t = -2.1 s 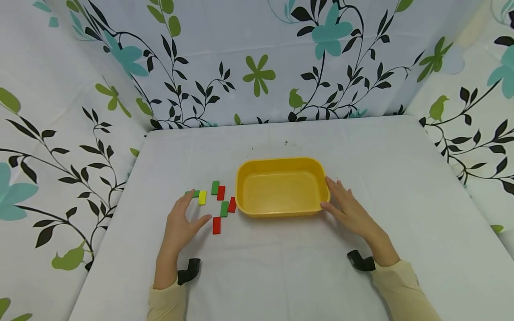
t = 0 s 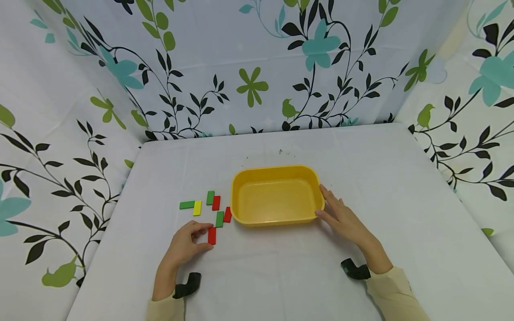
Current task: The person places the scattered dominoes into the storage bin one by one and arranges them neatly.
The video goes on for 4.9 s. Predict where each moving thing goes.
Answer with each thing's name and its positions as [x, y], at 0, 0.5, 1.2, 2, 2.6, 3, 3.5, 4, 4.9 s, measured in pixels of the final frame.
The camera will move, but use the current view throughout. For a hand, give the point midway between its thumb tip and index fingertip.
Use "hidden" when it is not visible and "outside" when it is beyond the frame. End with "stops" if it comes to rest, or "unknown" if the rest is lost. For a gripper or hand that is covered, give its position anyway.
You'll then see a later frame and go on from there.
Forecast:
red domino: [212, 235] [211, 232] [211, 216] [277, 182] [299, 182] [303, 185] [306, 192] stops
left hand: [209, 235] [208, 233] [209, 216] [274, 182] [295, 182] [299, 185] [301, 192] stops

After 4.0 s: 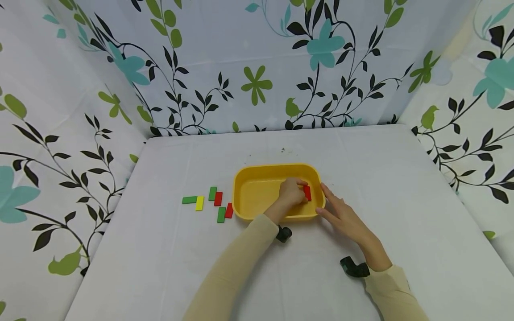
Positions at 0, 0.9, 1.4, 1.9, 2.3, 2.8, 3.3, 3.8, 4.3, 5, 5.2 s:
left hand: [303, 191] [302, 191] [300, 190] [300, 187] [298, 179] [221, 164] [174, 187] [178, 203] [184, 201] stops

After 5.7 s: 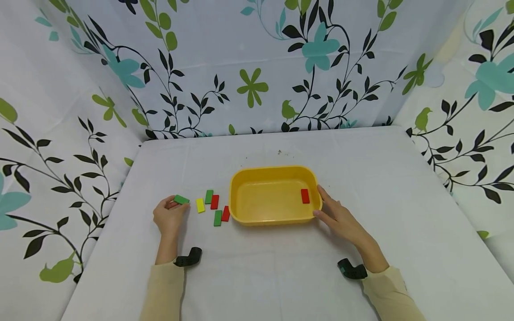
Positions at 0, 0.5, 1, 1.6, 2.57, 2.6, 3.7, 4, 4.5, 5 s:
green domino: [181, 200] [189, 184] [220, 163] [273, 173] [297, 187] [297, 187] [297, 196] stops
left hand: [178, 200] [185, 183] [216, 164] [269, 173] [293, 187] stops

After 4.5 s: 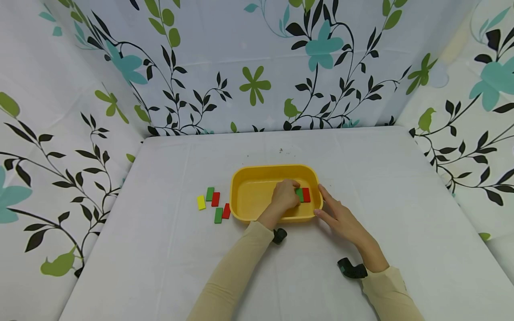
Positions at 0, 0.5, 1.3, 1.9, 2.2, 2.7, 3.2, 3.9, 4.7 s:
yellow domino: [202, 202] [202, 202] [202, 202] [202, 202] [202, 202] [202, 202] [202, 202] [202, 202] [195, 186]
left hand: [295, 193] [294, 189] [252, 163] [195, 175] [190, 187] [196, 199] [197, 202] [198, 204] [192, 187]

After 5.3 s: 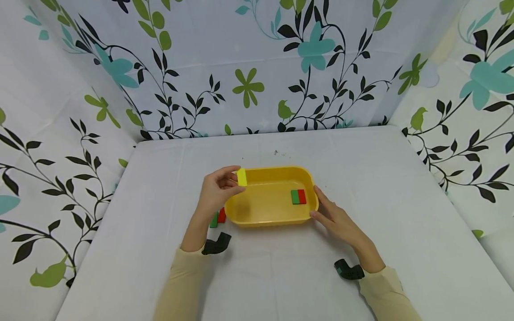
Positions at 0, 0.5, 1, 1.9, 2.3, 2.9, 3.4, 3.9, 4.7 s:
yellow domino: [242, 177] [279, 179] [286, 187] [288, 196] stops
left hand: [238, 178] [275, 180] [282, 188] [282, 193] [282, 195] [282, 194] [284, 194] [288, 177] [201, 162]

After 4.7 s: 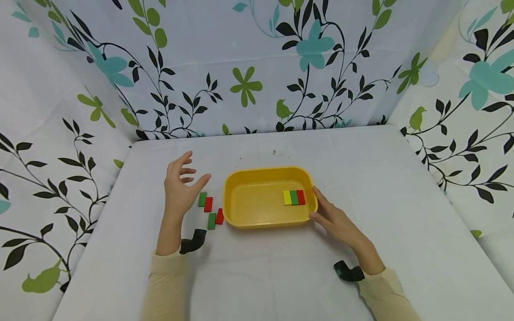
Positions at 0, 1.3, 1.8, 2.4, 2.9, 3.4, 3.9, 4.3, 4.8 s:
green domino: [202, 199] [202, 199] [202, 199] [194, 192] [189, 184] [217, 171] [262, 177] [277, 183] [280, 190]
left hand: [198, 163] [198, 199] [199, 199] [191, 192] [187, 184] [214, 171] [259, 177] [273, 183] [277, 190]

